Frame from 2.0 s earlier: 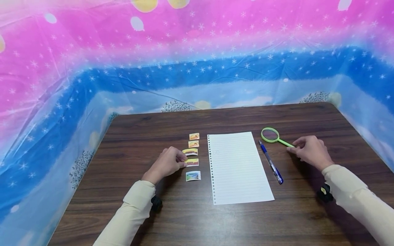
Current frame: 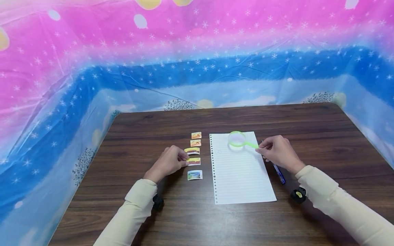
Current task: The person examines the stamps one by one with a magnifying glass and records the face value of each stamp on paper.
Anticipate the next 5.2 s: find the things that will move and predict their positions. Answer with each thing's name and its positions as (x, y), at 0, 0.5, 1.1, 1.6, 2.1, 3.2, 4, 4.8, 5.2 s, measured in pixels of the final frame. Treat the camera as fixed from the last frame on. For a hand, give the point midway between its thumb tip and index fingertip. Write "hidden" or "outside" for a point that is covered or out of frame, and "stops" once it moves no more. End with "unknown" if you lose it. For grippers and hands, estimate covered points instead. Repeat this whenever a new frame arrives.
green magnifying glass: (241, 140) (227, 144) (213, 153) (205, 158) (203, 159) (223, 147) (255, 137) (275, 137) (277, 138)
right hand: (251, 149) (237, 152) (224, 159) (217, 162) (216, 163) (234, 153) (263, 147) (282, 146) (283, 148)

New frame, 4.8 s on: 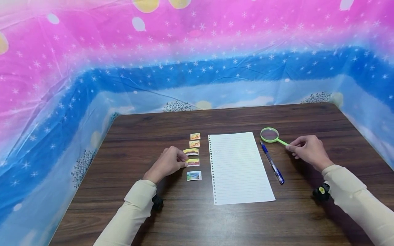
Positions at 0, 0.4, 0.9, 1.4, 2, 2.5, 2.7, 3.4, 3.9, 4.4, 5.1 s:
blue ballpoint pen: (272, 163) (272, 163) (272, 163) (272, 163) (272, 163) (272, 163) (272, 162) (273, 159) (272, 149) (272, 144) (274, 141)
left hand: (185, 161) (185, 161) (185, 161) (184, 159) (201, 161) (212, 168) (215, 172) (221, 179) unknown
right hand: (281, 146) (282, 148) (281, 149) (282, 146) (270, 155) (265, 162) (264, 164) (267, 160) (268, 152) (267, 146) (267, 140)

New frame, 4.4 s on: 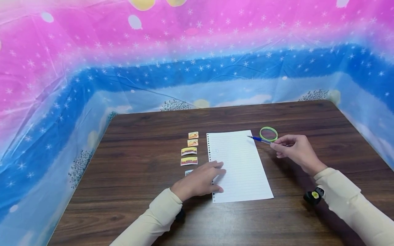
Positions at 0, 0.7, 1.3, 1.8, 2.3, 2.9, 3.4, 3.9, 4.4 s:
blue ballpoint pen: (270, 142) (272, 139) (272, 134) (265, 133) (263, 132) (256, 134) (247, 138) (242, 139) (243, 141)
right hand: (265, 144) (265, 138) (264, 133) (258, 132) (249, 133) (239, 138) (229, 142) (225, 144) (225, 145)

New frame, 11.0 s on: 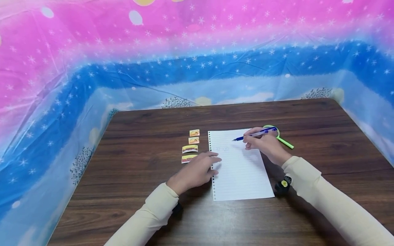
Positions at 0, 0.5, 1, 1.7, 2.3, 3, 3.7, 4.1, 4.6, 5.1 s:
blue ballpoint pen: (254, 135) (262, 136) (271, 136) (282, 139) (287, 143) (282, 152) (278, 161) (276, 163) stops
left hand: (215, 164) (201, 150) (190, 147) (185, 146) stops
right hand: (238, 137) (246, 137) (257, 135) (270, 137) (276, 142) (280, 150) (274, 159) (272, 160) (270, 161) (273, 154)

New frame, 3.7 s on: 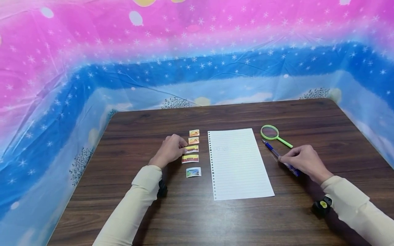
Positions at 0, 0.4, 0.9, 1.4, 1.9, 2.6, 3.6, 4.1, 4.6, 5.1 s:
green magnifying glass: (274, 135) (274, 135) (274, 135) (274, 135) (274, 135) (274, 134) (269, 130) (244, 137) (223, 143) (208, 146)
right hand: (273, 158) (271, 160) (269, 161) (272, 154) (279, 145) (280, 146) (277, 139) (255, 143) (234, 148) (221, 149)

